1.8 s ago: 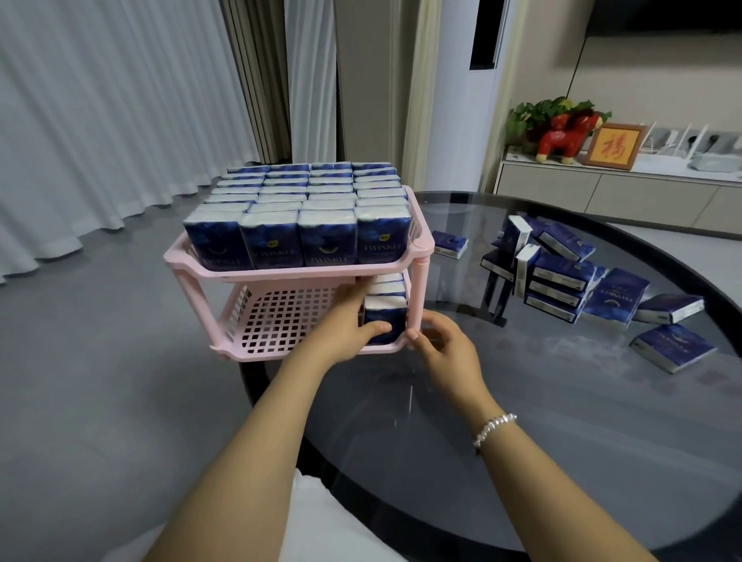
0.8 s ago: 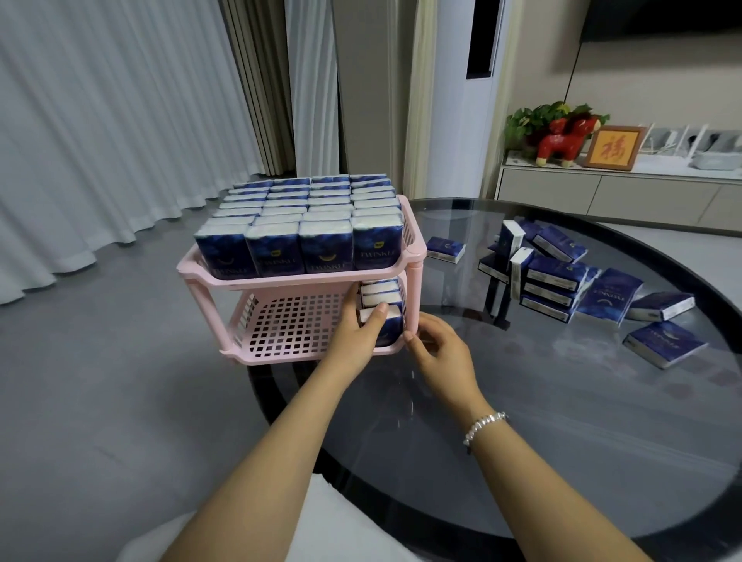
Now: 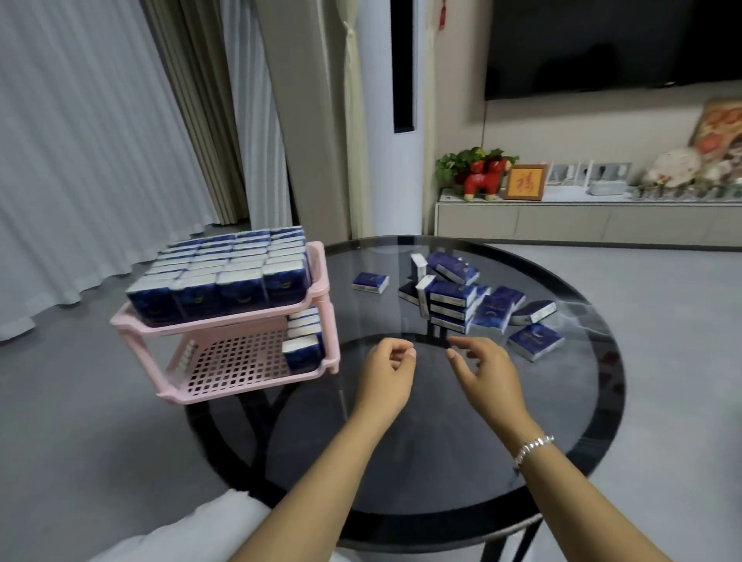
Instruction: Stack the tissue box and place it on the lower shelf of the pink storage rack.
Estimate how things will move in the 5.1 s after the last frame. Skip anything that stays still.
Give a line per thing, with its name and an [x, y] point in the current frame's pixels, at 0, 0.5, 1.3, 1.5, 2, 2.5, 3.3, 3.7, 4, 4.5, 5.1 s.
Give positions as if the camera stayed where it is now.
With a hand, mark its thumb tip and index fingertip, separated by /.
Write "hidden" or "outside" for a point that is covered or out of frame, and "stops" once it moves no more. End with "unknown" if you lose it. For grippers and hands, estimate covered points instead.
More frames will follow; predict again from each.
blue tissue pack: [536, 341] [525, 341] [476, 377] [459, 392] [465, 394] [397, 364] [374, 365] [373, 357] [374, 348] [373, 347] [264, 363]
blue tissue pack: [533, 312] [533, 312] [466, 340] [441, 352] [473, 348] [440, 338] [376, 355] [374, 349] [377, 345] [374, 345] [265, 365]
blue tissue pack: [493, 315] [493, 315] [440, 330] [417, 335] [417, 335] [417, 335] [415, 336] [425, 342] [404, 345] [383, 346] [274, 368]
left hand: [409, 347]/[413, 344] [487, 341]/[492, 341] [480, 374]/[460, 357] [468, 400]/[448, 381] [466, 404]/[451, 388] [394, 372]/[399, 363] [368, 354]/[372, 345] [369, 343]/[375, 333] [376, 347]/[382, 330] [383, 342]/[380, 332] [272, 373]/[255, 345]
right hand: [449, 350]/[448, 338] [527, 324]/[550, 298] [468, 352]/[473, 332] [451, 354]/[450, 346] [475, 349]/[486, 337] [444, 336]/[444, 313] [412, 333]/[415, 316] [414, 329]/[424, 337] [398, 333]/[390, 341] [390, 337]/[375, 328] [324, 356]/[330, 340]

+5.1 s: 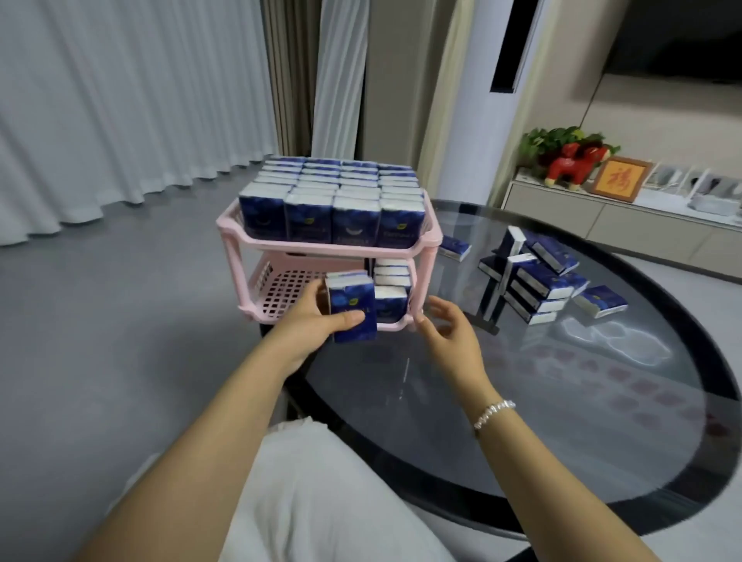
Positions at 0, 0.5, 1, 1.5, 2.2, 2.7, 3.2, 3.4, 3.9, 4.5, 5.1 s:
blue tissue pack: [350, 304] [349, 279] [357, 271] stops
blue tissue pack: [351, 306] [349, 281] [357, 273] [358, 274] hidden hidden hidden hidden hidden hidden hidden
blue tissue pack: [352, 311] [351, 284] [358, 274] stops
stack of blue tissue packs: [537, 292] [537, 292] [537, 292] [537, 292] [537, 292] [537, 292] [534, 290] [533, 296] [486, 322] [501, 328] [486, 336]
left hand: [361, 316]/[343, 283] [356, 289]/[333, 257] [360, 274]/[351, 259] [357, 273]/[346, 256] [416, 292]/[419, 289] [533, 276]/[529, 281] [543, 271]/[522, 289] [534, 290]/[529, 286] [480, 327]/[451, 294] [467, 315]/[466, 299] [490, 337]/[470, 309]
right hand: [416, 312]/[423, 297] [411, 301]/[413, 302] [412, 302]/[412, 300] [411, 302]/[411, 297] [478, 305]/[471, 300] [576, 284]/[575, 286] [555, 280]/[554, 286] [549, 293]/[544, 295] [517, 319]/[509, 321] [534, 326]/[537, 331] [501, 346]/[498, 313]

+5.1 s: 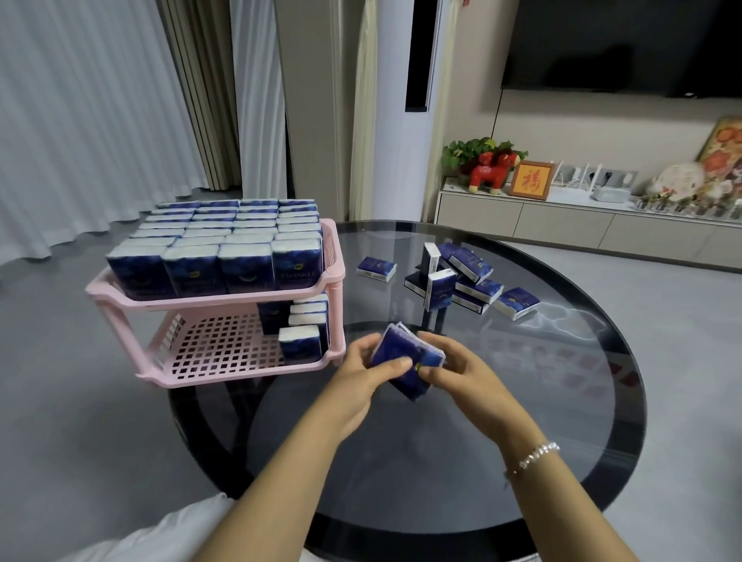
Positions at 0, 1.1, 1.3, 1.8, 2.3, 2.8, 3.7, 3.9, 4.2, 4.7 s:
stack of blue tissue packs: [407, 360] [411, 342] [401, 332] [396, 335] [383, 347] [365, 360] [305, 401] [287, 386] [254, 355] [269, 341]
blue tissue pack: [441, 289] [441, 289] [439, 290] [442, 294] [420, 336] [367, 357] [310, 420] [292, 406] [257, 370] [271, 348]
left hand: [407, 363]/[389, 335] [417, 342]/[409, 342] [409, 326]/[399, 332] [402, 331]/[398, 335] [395, 346]/[387, 339] [371, 360]/[365, 345] [317, 436]/[285, 340] [290, 421]/[264, 342] [256, 387]/[229, 318] [270, 357]/[257, 310]
right hand: [417, 372]/[412, 337] [429, 308]/[419, 305] [447, 293]/[442, 268] [441, 290]/[451, 284] [429, 343]/[409, 339] [378, 361]/[358, 341] [321, 429]/[303, 358] [301, 416]/[288, 351] [320, 340]/[337, 316] [331, 345]/[327, 324]

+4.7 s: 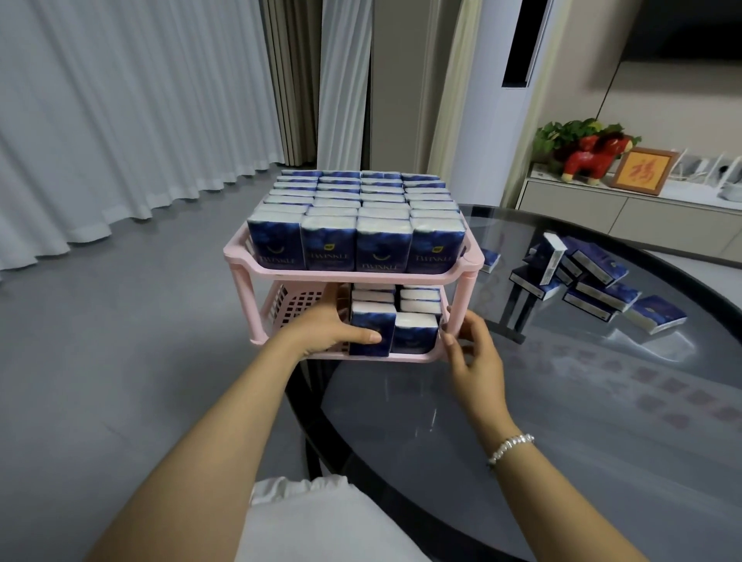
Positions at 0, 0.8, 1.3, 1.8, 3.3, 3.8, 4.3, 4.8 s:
blue tissue pack: [547, 258] [547, 258] [547, 258] [547, 258] [541, 267] [555, 324] [519, 375] [497, 392]
blue tissue pack: [598, 263] [598, 263] [598, 263] [598, 263] [582, 296] [597, 358] [559, 360] [564, 348]
blue tissue pack: [607, 293] [607, 293] [607, 293] [607, 293] [607, 293] [616, 398] [541, 426] [541, 426]
blue tissue pack: [489, 260] [489, 260] [489, 260] [489, 260] [482, 270] [483, 320] [488, 329] [488, 329]
left hand: [379, 340]/[364, 289] [387, 339]/[356, 337] [391, 331]/[356, 287] [527, 330]/[533, 327] [560, 255]/[534, 256] [576, 321]/[559, 314] [552, 374]/[512, 369] [495, 351]/[497, 348]
right hand: [445, 336]/[445, 313] [447, 336]/[448, 304] [449, 334]/[452, 308] [583, 316]/[577, 304] [556, 253]/[555, 254] [574, 303]/[568, 292] [569, 350]/[567, 316] [581, 342]/[588, 328]

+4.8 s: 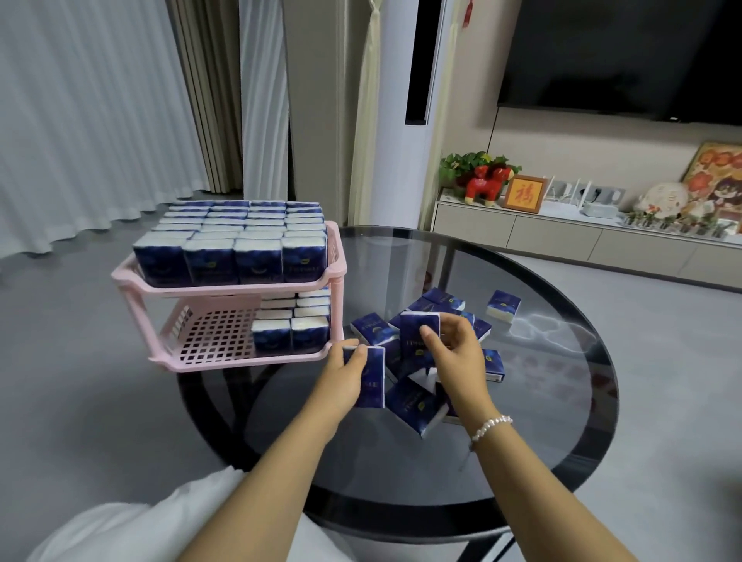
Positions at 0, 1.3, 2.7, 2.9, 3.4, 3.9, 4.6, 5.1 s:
blue tissue pack: [365, 375] [326, 354] [353, 379] [354, 394] [359, 392] [364, 394] [359, 390] [358, 365]
blue tissue pack: [421, 336] [369, 352] [361, 370] [365, 369] hidden hidden hidden hidden
blue tissue pack: [416, 406] [416, 406] [419, 379] [397, 386] [384, 373] [379, 375] [374, 373] [372, 363]
blue tissue pack: [446, 406] [446, 406] [446, 406] [446, 406] [446, 406] [463, 404] [420, 384] [389, 367]
left hand: [360, 342]/[365, 341] [347, 352]/[346, 332] [352, 361]/[350, 335] [357, 366]/[361, 340] [371, 366]/[378, 348] [367, 366]/[373, 358] [376, 367]/[358, 340] [380, 375]/[367, 332]
right hand: [423, 328]/[430, 317] [367, 345]/[382, 343] [413, 346]/[409, 352] [387, 347]/[379, 341] [399, 335]/[390, 325] [451, 414]/[460, 402] [413, 373]/[403, 342] [382, 360]/[369, 348]

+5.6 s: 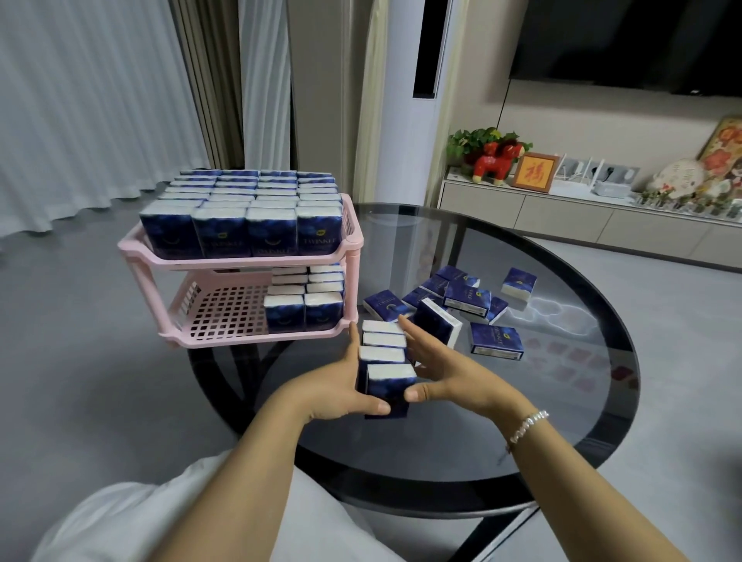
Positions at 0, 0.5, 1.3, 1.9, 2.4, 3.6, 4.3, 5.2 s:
blue tissue pack: [384, 353] [365, 338] [228, 313] [211, 324] [199, 337] [229, 302] [248, 284] [260, 280]
blue tissue pack: [390, 389] [368, 368] [224, 330] [210, 342] [193, 355] [226, 317] [239, 296] [248, 289]
left hand: [387, 402]/[348, 319] [381, 380]/[344, 302] [242, 344]/[211, 284] [228, 357]/[197, 297] [218, 362]/[176, 308] [242, 323]/[192, 276] [256, 305]/[235, 267] [264, 291]/[255, 273]
right hand: [399, 399]/[394, 319] [382, 361]/[376, 309] [340, 306]/[348, 287] [271, 313]/[263, 290] [225, 295]/[222, 277] [290, 313]/[280, 298] stops

